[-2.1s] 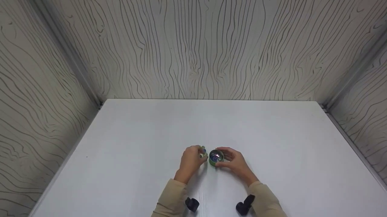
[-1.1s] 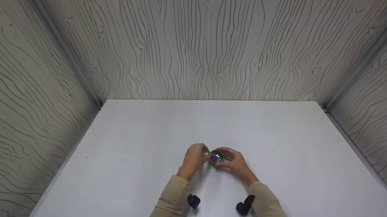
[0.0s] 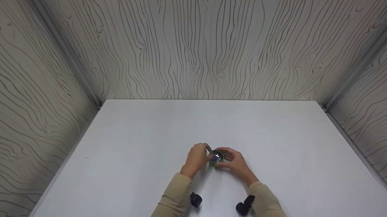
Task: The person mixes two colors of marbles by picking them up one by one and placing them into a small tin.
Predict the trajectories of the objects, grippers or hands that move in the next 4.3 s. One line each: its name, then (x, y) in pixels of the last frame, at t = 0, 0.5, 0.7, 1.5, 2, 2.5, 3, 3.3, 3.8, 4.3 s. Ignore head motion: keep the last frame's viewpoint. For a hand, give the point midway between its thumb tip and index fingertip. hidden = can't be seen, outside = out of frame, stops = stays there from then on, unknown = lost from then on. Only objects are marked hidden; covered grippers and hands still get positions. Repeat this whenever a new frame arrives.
left hand: (216, 159) (217, 158) (217, 159) (216, 158) (213, 156) (209, 155) (205, 154) (203, 152) (201, 150) (199, 150)

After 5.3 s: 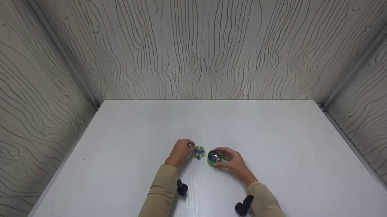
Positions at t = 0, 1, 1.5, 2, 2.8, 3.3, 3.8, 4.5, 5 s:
blue glass marble: (194, 148) (194, 148) (194, 148) (194, 147) (196, 145) (199, 145) (202, 145) (209, 148) (211, 150)
left hand: (199, 152) (199, 152) (198, 151) (198, 151) (201, 150) (204, 150) (207, 151) (213, 153) (215, 155)

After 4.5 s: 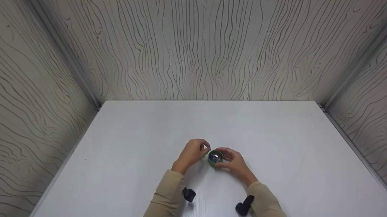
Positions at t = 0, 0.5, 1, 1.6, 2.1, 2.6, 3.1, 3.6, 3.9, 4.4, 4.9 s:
blue glass marble: (210, 148) (212, 151) (213, 152) (215, 153) stops

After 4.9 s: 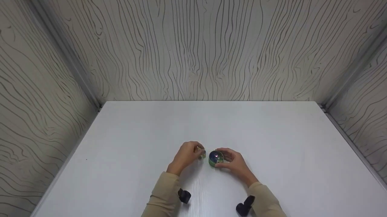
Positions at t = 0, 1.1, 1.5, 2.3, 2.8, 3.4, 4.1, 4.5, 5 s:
left hand: (208, 155) (203, 159) (203, 160) (201, 161) (201, 162) (199, 161) (200, 160) (203, 160) (206, 159)

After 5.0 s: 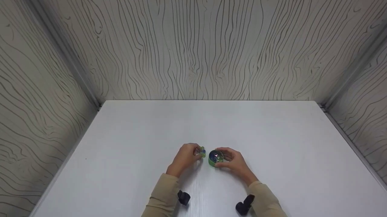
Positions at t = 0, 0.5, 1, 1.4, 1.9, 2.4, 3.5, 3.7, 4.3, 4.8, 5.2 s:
green glass marble: (201, 154) (205, 153) (207, 154) (210, 154) (212, 153) (212, 153) (211, 153) (212, 153) (214, 153) hidden hidden
left hand: (206, 159) (209, 158) (212, 159) (214, 160) (216, 160) (216, 159) (215, 159) (216, 159) (218, 159) (214, 157) (210, 156)

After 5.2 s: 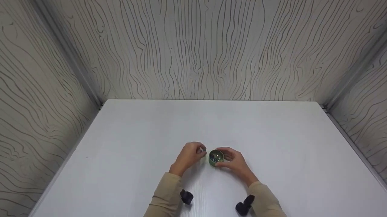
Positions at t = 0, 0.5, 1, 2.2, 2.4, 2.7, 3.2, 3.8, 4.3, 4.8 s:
left hand: (210, 156) (206, 157) (204, 159) (204, 162) (204, 163) (204, 163) (204, 162) (206, 161) (207, 160) (209, 159)

